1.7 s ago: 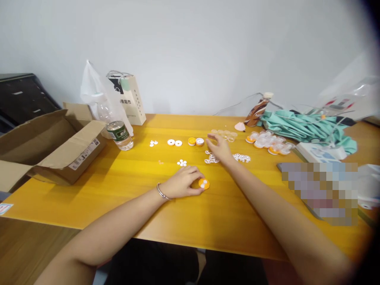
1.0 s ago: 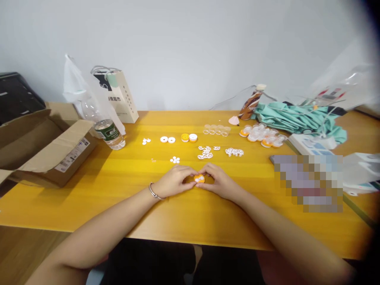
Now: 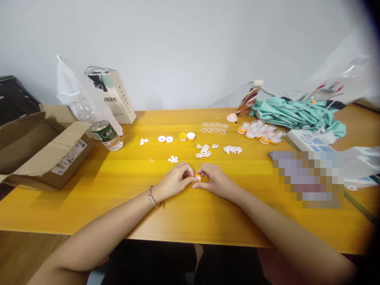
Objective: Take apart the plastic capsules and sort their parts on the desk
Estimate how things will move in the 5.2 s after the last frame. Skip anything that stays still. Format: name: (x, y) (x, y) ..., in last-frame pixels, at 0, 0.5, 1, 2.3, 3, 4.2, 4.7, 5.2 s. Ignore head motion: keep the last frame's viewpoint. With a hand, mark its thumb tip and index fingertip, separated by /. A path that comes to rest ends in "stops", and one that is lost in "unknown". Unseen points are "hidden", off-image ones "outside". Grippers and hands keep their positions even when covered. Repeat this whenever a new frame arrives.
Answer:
small white plastic gear: (196, 179) (178, 162) hidden hidden hidden hidden hidden hidden
small white plastic gear: (199, 179) (199, 177) (199, 177) (197, 178) (174, 160) hidden hidden hidden
left hand: (198, 178)/(193, 178) (178, 162)/(178, 163) (186, 166)/(189, 164) (198, 179)/(197, 178) (174, 160)/(172, 161) (195, 178)/(194, 177) stops

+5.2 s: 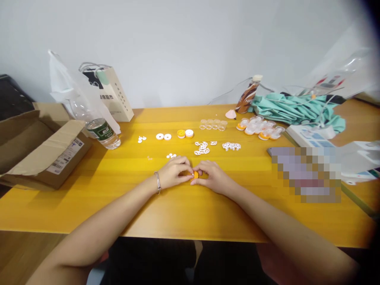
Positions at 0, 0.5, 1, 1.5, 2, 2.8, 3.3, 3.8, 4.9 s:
orange capsule base: (195, 175) (195, 175) (194, 175) (194, 176) (194, 175) (193, 174) (193, 174) (192, 172) (165, 136)
left hand: (193, 176)/(193, 175) (193, 176)/(193, 175) (193, 174)/(192, 175) (192, 173)/(191, 174) (192, 175)/(191, 175) (158, 154)/(156, 156) (151, 155)/(150, 157) unknown
right hand: (190, 183)/(193, 175) (190, 181)/(194, 176) (190, 184)/(193, 176) (190, 183)/(193, 176) (189, 181)/(193, 175) (191, 182)/(191, 171) (191, 181)/(191, 171) (191, 180)/(189, 169) (193, 182)/(195, 165)

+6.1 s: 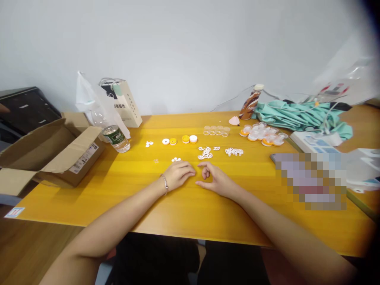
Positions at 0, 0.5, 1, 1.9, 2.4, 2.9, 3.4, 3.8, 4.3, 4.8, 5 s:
orange capsule base: (267, 143) (267, 143) (267, 143) (264, 142) (264, 142) (199, 179) (196, 181) stops
clear plastic capsule dome: (270, 139) (270, 139) (270, 139) (269, 138) (267, 139) (199, 172) (196, 175) stops
left hand: (192, 172)/(195, 173) (150, 146)/(151, 144) (150, 144)/(152, 142) (191, 186)/(186, 185) (191, 186)/(185, 185) (190, 182)/(185, 182) (195, 181)/(202, 172) (199, 181)/(194, 167) (198, 186)/(206, 169) (196, 182)/(202, 175) (198, 187)/(202, 171)
right hand: (198, 183)/(198, 168) (198, 182)/(198, 170) (197, 182)/(197, 171) (267, 142)/(276, 134) (263, 142)/(270, 136) (200, 175)/(197, 161) (198, 188)/(195, 180) (194, 185)/(195, 177) stops

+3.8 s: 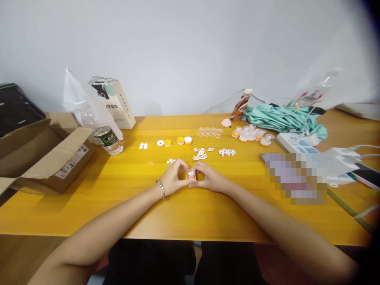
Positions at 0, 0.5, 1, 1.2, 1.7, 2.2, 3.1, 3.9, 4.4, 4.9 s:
clear plastic capsule dome: (191, 174) (190, 177) (190, 177) (190, 176) (190, 177) (189, 177) (172, 137) (194, 132) stops
white plastic inner mechanism: hidden hidden hidden hidden hidden hidden (190, 176) (191, 177) (192, 176) (186, 168)
left hand: (195, 181)/(190, 167) (195, 186)/(202, 170) (193, 183)/(198, 175) (195, 187)/(198, 172) (193, 187)/(201, 176) (193, 183)/(193, 175) (178, 142)/(176, 133) (196, 134)/(196, 126) (192, 177)/(195, 169) (188, 173)/(190, 171)

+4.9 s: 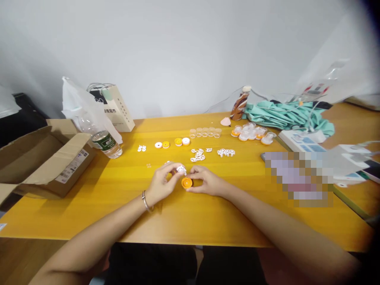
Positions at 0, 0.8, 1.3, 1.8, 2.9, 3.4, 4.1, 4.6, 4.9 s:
white plastic inner mechanism: (181, 170) (187, 181) (187, 182) (187, 182) (183, 175) (182, 173) (172, 165) (176, 168) (180, 173)
white perforated plastic plate: hidden hidden hidden hidden (187, 175) (186, 176) (205, 152) (204, 153) (203, 154)
left hand: (183, 176)/(186, 174) (190, 188)/(188, 178) (186, 186)/(189, 178) (185, 184)/(189, 180) (185, 182)/(184, 173) (184, 178)/(182, 172) (175, 168)/(172, 163) (178, 172)/(180, 166) (181, 174)/(185, 171)
right hand: (189, 191)/(185, 183) (187, 181)/(190, 186) (188, 178)/(185, 182) (189, 180)/(185, 187) (189, 177)/(188, 171) (190, 181)/(188, 180) (206, 155)/(205, 155) (206, 154)/(205, 153) (189, 171)/(187, 172)

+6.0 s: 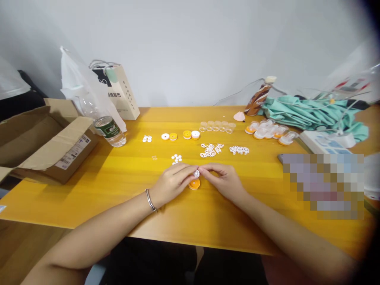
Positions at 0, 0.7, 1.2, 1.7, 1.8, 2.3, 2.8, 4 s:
white plastic inner mechanism: (196, 173) (197, 175) (198, 174) (199, 174) (199, 174) (195, 170) (193, 169) (191, 165)
white perforated plastic plate: hidden hidden hidden hidden hidden (198, 170) (199, 173) (215, 150)
left hand: (194, 177)/(200, 168) (194, 177)/(196, 171) (191, 177)/(198, 169) (192, 177)/(199, 169) (192, 178)/(199, 169) (194, 174)/(195, 167) (196, 174)/(196, 169) (192, 171)/(192, 164)
right hand: (200, 171)/(195, 173) (200, 175)/(194, 175) (200, 174)/(195, 174) (200, 172)/(195, 173) (201, 171)/(195, 172) (202, 176)/(197, 166) (202, 178)/(201, 178) (215, 151)/(213, 150)

